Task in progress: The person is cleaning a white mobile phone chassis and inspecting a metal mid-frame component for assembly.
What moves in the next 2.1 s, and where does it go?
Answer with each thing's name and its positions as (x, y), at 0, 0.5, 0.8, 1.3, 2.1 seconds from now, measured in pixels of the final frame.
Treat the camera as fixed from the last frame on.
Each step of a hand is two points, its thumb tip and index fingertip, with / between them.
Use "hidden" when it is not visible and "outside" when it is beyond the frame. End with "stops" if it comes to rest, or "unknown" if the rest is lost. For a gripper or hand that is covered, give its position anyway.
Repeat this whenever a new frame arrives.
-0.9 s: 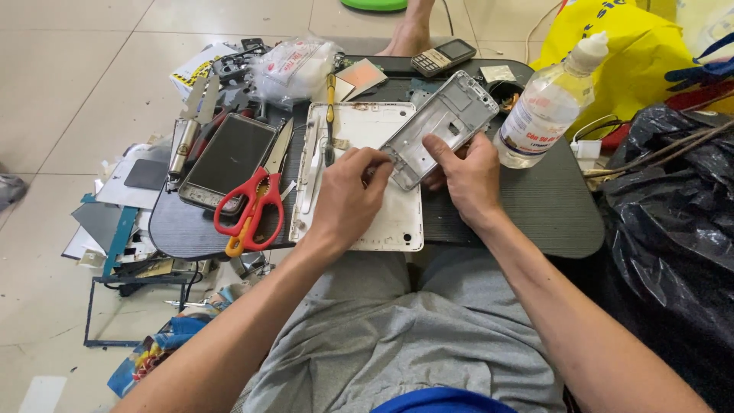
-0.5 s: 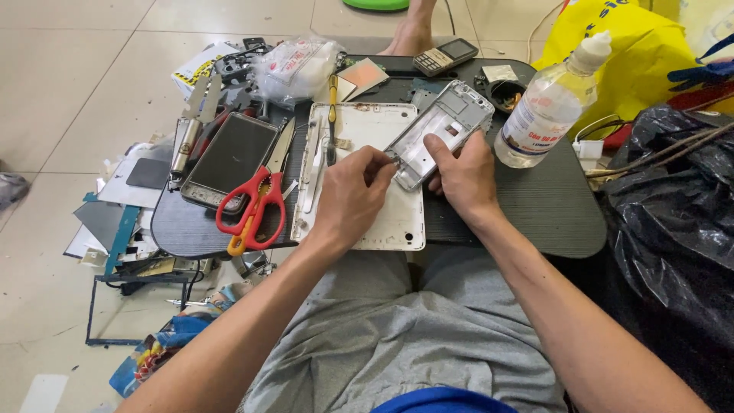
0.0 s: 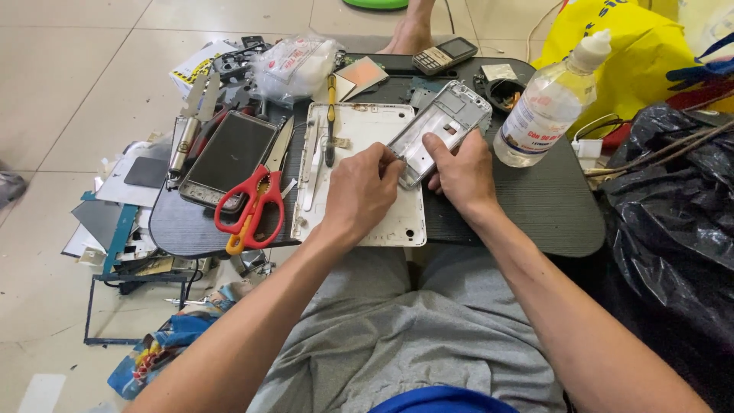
silver metal phone mid-frame: (438, 133) (439, 131) (440, 130) (441, 130) (453, 115)
left hand: (397, 165)/(395, 167) (403, 171)/(401, 175) (401, 167)/(398, 176) (396, 163)/(396, 171) (344, 109)/(328, 107)
right hand: (431, 136)/(446, 145) (431, 136)/(445, 145) (433, 137)/(446, 146) (433, 135)/(446, 144) (448, 131)/(455, 140)

